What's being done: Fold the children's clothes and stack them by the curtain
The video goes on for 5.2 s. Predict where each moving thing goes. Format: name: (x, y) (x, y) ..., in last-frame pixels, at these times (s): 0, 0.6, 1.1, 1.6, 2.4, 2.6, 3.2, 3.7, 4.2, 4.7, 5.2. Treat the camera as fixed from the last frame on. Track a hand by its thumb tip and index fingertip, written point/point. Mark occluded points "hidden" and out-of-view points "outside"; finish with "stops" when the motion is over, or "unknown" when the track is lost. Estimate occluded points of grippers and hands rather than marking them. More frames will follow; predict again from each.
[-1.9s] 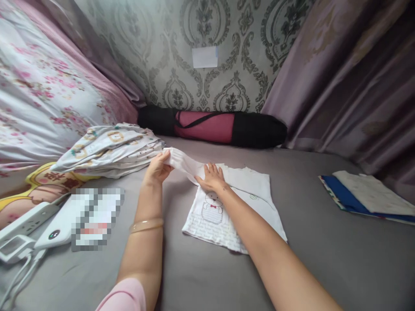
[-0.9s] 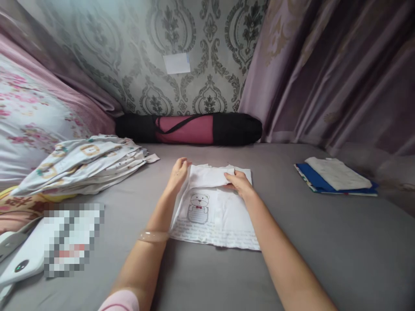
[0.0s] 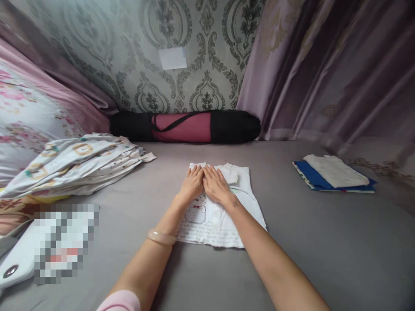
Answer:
white baby shirt with bear print: (219, 206) (219, 206) (219, 206) (219, 206) (219, 206) (219, 206) (219, 206) (219, 208) (220, 207) (219, 184) (219, 176)
left hand: (202, 179)/(204, 169) (205, 178)/(199, 169) (204, 178)/(200, 169) (205, 179)/(203, 170) (210, 179)/(208, 169) (207, 179)/(204, 170) (195, 189)/(189, 176) (180, 225)/(179, 205) (170, 225)/(184, 217) (184, 187)/(187, 184) (193, 166)/(193, 164)
right hand: (204, 179)/(203, 167) (212, 177)/(218, 168) (224, 177)/(229, 168) (212, 180)/(210, 171) (224, 173)/(227, 164) (218, 177)/(217, 169) (242, 185)/(242, 175) (263, 234)/(257, 221) (271, 232)/(258, 226) (263, 189)/(257, 185) (248, 167)/(247, 164)

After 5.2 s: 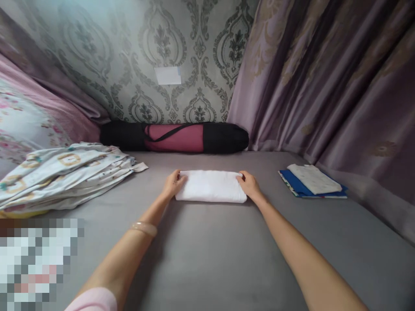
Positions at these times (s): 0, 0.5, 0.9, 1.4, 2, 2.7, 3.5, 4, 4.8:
left hand: (186, 176)/(185, 174) (182, 176)/(183, 175) (183, 175)/(180, 172) (205, 186)/(204, 178) (201, 183)/(196, 176) (187, 186)/(185, 178) (181, 189)/(181, 182) (180, 188)/(181, 182) (175, 186)/(178, 181)
right hand: (238, 177)/(238, 174) (239, 175)/(239, 173) (239, 174)/(240, 175) (207, 187)/(206, 178) (218, 184)/(218, 176) (236, 184)/(237, 176) (227, 185)/(230, 177) (206, 186)/(205, 178) (192, 184)/(196, 175)

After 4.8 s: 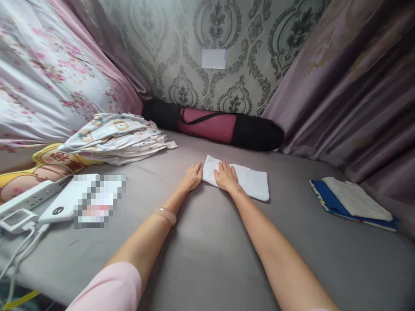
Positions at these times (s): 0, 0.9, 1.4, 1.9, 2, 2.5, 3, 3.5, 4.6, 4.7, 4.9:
white baby shirt with bear print: (236, 178) (236, 178) (236, 178) (237, 179) (238, 179) (239, 183) (245, 213) (243, 213) (222, 202) (221, 203) (216, 202)
left hand: (202, 169)/(204, 164) (201, 166)/(203, 164) (206, 172)/(205, 165) (214, 185)/(217, 184) (209, 184)/(218, 183) (206, 188)/(219, 185) (197, 215)/(217, 211) (230, 201)/(235, 196) (222, 200)/(225, 193) (219, 198)/(221, 192) (200, 190)/(201, 193)
right hand: (217, 170)/(221, 163) (209, 168)/(210, 160) (271, 188)/(268, 185) (258, 188)/(261, 194) (260, 188)/(263, 192) (263, 195)/(266, 198) (272, 230)/(275, 236) (273, 219)/(271, 220) (222, 192)/(224, 186) (220, 191)/(222, 186) (207, 193)/(207, 188)

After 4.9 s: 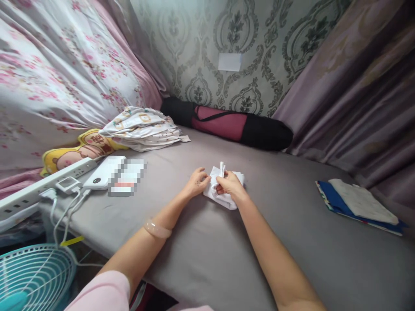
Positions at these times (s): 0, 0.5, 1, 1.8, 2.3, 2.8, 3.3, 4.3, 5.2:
white baby shirt with bear print: (224, 187) (223, 187) (222, 186) (222, 184) (222, 184) (222, 184) (227, 185) (235, 178) (233, 176)
left hand: (209, 178)/(210, 181) (211, 183)/(208, 186) (208, 186)/(210, 177) (207, 183)/(212, 179) (208, 179)/(212, 179) (202, 173)/(205, 175) (208, 176)/(206, 182) (233, 171)/(224, 167) (239, 179)/(239, 175)
right hand: (216, 180)/(216, 176) (219, 174)/(215, 175) (211, 177)/(210, 170) (213, 203)/(207, 189) (226, 181)/(227, 173) (211, 191)/(207, 180) (215, 192)/(206, 185) (267, 181)/(265, 179) (255, 174)/(243, 179)

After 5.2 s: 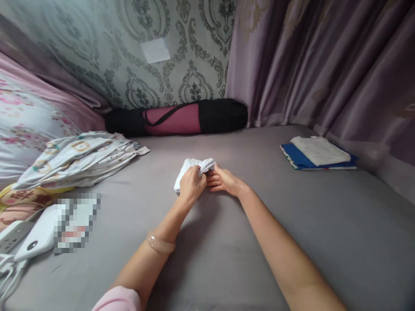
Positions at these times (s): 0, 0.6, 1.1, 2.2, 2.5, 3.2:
white baby shirt with bear print: (193, 175) (198, 178) (199, 178) (199, 178) (199, 178) (201, 182)
left hand: (202, 175)/(202, 170) (215, 171)/(211, 166) (218, 174)/(214, 162) (221, 190)/(216, 174) (215, 182)/(213, 170) (199, 172)/(198, 173)
right hand: (215, 164)/(206, 173) (238, 154)/(227, 153) (239, 153)/(228, 152) (240, 154)/(229, 154) (230, 159)/(223, 162) (210, 176)/(214, 177)

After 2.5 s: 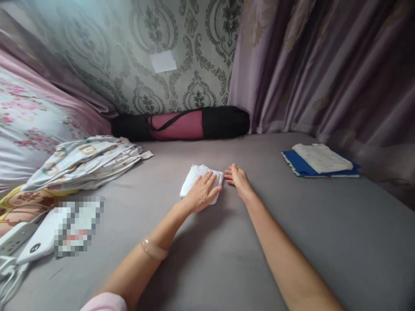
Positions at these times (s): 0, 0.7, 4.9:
left hand: (218, 188)/(216, 175) (202, 178)/(200, 178) (213, 182)/(209, 177)
right hand: (233, 165)/(226, 168) (213, 182)/(217, 183) (238, 167)/(237, 162)

